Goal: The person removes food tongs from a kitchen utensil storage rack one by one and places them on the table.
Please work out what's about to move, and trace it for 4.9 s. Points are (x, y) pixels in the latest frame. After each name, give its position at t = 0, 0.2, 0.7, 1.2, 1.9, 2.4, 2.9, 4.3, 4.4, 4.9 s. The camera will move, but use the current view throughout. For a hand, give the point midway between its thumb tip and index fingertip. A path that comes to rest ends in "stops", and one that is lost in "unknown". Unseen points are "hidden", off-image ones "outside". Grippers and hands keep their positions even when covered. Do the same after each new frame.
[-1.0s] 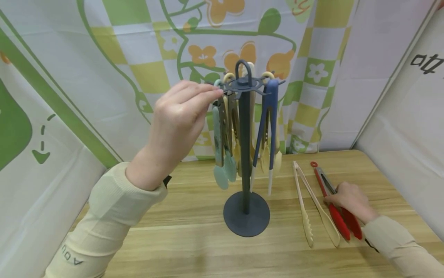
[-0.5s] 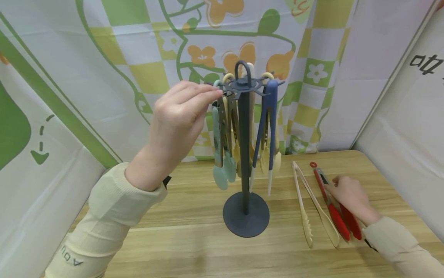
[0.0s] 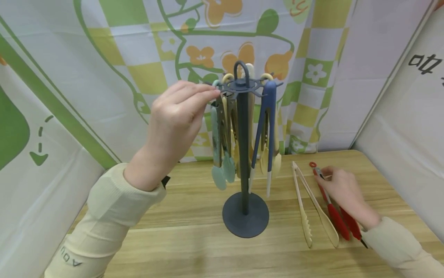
blue tongs with grey tips: (265, 137) (265, 137) (265, 137) (265, 137) (265, 137) (265, 137) (265, 137) (261, 147) stops
right hand: (310, 172) (307, 171) (301, 166) (294, 162) (282, 164) (273, 168) (263, 168) (257, 176) stops

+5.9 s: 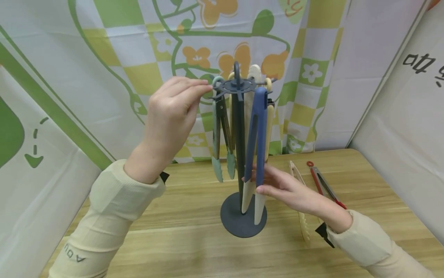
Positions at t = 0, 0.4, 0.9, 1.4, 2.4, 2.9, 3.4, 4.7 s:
blue tongs with grey tips: (256, 151) (257, 152) (257, 153) (256, 153) (258, 151) (260, 147) (262, 146) (282, 149)
left hand: (199, 87) (201, 87) (205, 87) (208, 96) stops
right hand: (245, 175) (246, 175) (245, 176) (245, 175) (248, 171) (249, 169) (250, 167) (265, 172)

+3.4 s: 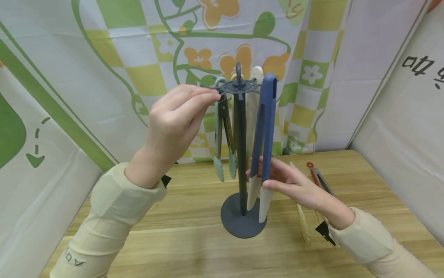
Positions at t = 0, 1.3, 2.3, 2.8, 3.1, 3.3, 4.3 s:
blue tongs with grey tips: (263, 147) (282, 150) (298, 147) (306, 149) (314, 150) (317, 149) (341, 155)
right hand: (251, 168) (266, 172) (285, 167) (294, 163) (303, 160) (307, 159) (333, 160)

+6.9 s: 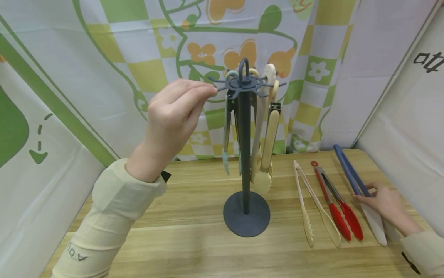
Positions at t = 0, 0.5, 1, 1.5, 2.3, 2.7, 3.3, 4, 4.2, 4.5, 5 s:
blue tongs with grey tips: (361, 191) (361, 195) (360, 197) (361, 199) (360, 200) (364, 201) stops
right hand: (350, 191) (350, 194) (349, 197) (350, 197) (351, 194) (345, 180) (336, 171) (324, 164) (317, 163) (307, 164) (294, 163)

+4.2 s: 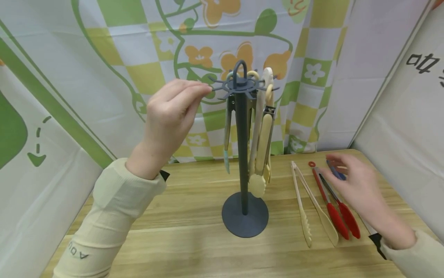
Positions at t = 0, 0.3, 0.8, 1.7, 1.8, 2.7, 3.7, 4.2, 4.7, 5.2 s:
right hand: (313, 162) (303, 164) (290, 162) (277, 167) (275, 167) (260, 171) (250, 173) (252, 174) (254, 174) (257, 173)

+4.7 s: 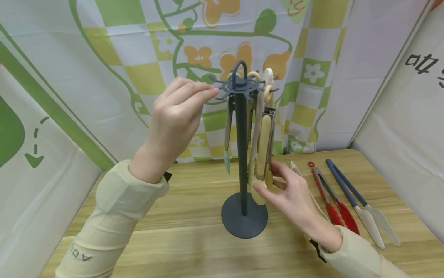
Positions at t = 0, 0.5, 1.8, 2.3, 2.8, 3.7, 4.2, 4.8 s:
yellow and steel tongs with round tips: (264, 145) (271, 143) (305, 150) (311, 149) (321, 145) (344, 139) (352, 139) (366, 140)
right hand: (253, 174) (257, 174) (289, 176) (297, 174) (306, 171) (331, 167) (346, 164) (361, 165)

